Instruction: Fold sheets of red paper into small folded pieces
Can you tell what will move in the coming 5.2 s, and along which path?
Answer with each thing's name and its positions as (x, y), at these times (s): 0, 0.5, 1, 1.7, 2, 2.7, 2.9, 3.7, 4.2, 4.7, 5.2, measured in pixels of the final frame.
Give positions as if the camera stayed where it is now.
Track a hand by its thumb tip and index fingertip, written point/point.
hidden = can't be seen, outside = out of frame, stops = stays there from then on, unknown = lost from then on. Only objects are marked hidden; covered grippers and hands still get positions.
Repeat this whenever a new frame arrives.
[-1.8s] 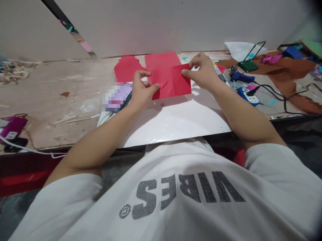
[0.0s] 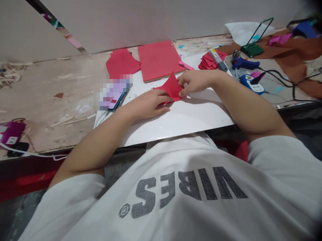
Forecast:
creased red paper sheet: (171, 89) (170, 91) (170, 90) (169, 93) (168, 93) (170, 92) (171, 91) (166, 93) stops
left hand: (168, 108)/(173, 105) (168, 110)/(174, 106) (169, 111)/(175, 107) (163, 96)/(163, 80) (165, 98)/(164, 85) (169, 107)/(174, 106) (169, 107)/(174, 106) (166, 97)/(165, 92) (161, 97)/(161, 97) (161, 97)/(159, 97) (164, 92)/(157, 96)
right hand: (177, 99)/(184, 93) (173, 96)/(181, 93) (177, 105)/(182, 96) (175, 103)/(180, 96) (175, 102)/(179, 97) (178, 102)/(181, 98) (179, 100)/(182, 97) (174, 100)/(177, 98) (173, 101)/(169, 96) (171, 102)/(167, 93) (173, 98)/(174, 93)

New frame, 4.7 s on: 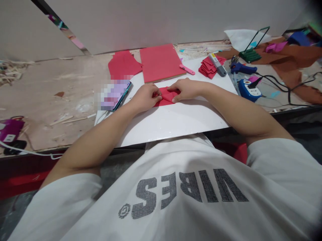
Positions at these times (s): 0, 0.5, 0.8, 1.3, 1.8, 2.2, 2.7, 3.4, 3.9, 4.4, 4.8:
creased red paper sheet: (167, 96) (167, 96) (168, 95) (165, 93) (168, 94) (166, 95) (169, 94) (169, 76) (158, 72) (173, 93) (170, 98)
left hand: (162, 98)/(160, 98) (164, 94)/(157, 97) (164, 93)/(156, 96) (178, 117)/(179, 100) (176, 118)/(176, 101) (176, 118)/(177, 101) (171, 105)/(164, 101) (167, 81)/(163, 80) (161, 71)/(158, 84) (166, 103)/(166, 97) (157, 103)/(166, 101)
right hand: (171, 103)/(167, 95) (173, 100)/(175, 95) (173, 99)/(181, 94) (177, 97)/(181, 94) (180, 85)/(180, 86) (170, 94)/(168, 93) (176, 92)/(181, 93) (166, 59)/(170, 68) (161, 83)/(166, 81) (177, 80)/(172, 72) (173, 83)/(170, 79)

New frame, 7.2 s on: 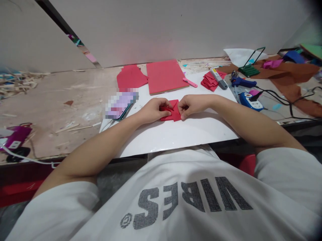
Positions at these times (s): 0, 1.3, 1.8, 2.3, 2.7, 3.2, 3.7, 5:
creased red paper sheet: (172, 110) (177, 113) (182, 112) (181, 111) (180, 112) (181, 112) (182, 113) (176, 107)
left hand: (170, 114)/(171, 110) (173, 121)/(178, 122) (178, 121)/(184, 121) (175, 121)/(182, 121) (174, 125)/(171, 128) (178, 120)/(174, 119) (177, 118)/(183, 119) (176, 113)/(178, 109)
right hand: (182, 121)/(184, 116) (180, 115)/(183, 114) (186, 118)/(189, 113) (189, 116)/(189, 114) (186, 120)/(188, 115) (179, 117)/(185, 114) (181, 123)/(187, 115) (177, 108)/(175, 108)

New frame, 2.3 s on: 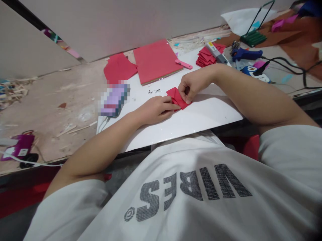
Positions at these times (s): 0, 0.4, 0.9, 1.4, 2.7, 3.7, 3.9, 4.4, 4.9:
creased red paper sheet: (177, 99) (176, 100) (177, 100) (178, 101) (171, 95) (167, 94) (167, 93) (164, 85) (161, 82)
left hand: (172, 110)/(179, 110) (171, 115)/(169, 118) (175, 109)/(171, 108) (173, 107)/(180, 107) (172, 101)/(174, 97) (173, 88)/(170, 88) (172, 90)/(166, 90) (168, 85)/(161, 84) (164, 82)/(159, 84)
right hand: (187, 103)/(186, 101) (183, 107)/(186, 102) (176, 105)/(183, 102) (178, 111)/(184, 102) (172, 95)/(171, 96) (166, 86)/(160, 83) (163, 78)/(161, 81) (159, 78)/(168, 70) (156, 66)/(169, 72)

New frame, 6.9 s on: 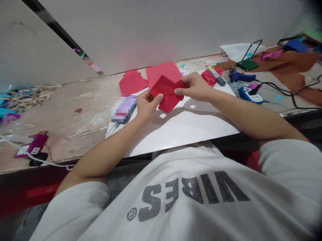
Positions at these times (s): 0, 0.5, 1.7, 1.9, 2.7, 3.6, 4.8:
left hand: (165, 93)/(160, 94) (164, 90)/(158, 94) (163, 95)/(158, 91) (160, 94)/(159, 94) (165, 93)/(160, 94) (166, 97)/(158, 97) (166, 100)/(166, 100)
right hand: (167, 95)/(176, 91) (168, 99)/(173, 93) (170, 96)/(173, 89) (170, 96)/(177, 89) (169, 96)/(176, 89) (175, 94)/(177, 96) (168, 102)/(170, 98)

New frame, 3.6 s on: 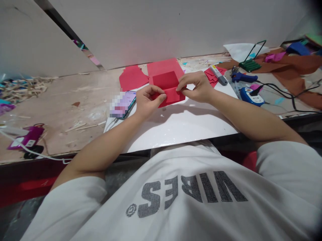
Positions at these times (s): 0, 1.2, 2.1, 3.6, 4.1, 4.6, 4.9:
left hand: (168, 94)/(159, 93) (167, 97)/(167, 98) (163, 91)/(163, 91) (163, 89)/(163, 88) (155, 89)/(159, 93) (170, 95)/(163, 92) (170, 93)/(166, 92)
right hand: (176, 91)/(178, 94) (169, 99)/(171, 95) (174, 92)/(176, 87) (168, 87)/(174, 83) (176, 89)/(179, 86) (181, 94)/(177, 97) (175, 102)/(173, 95)

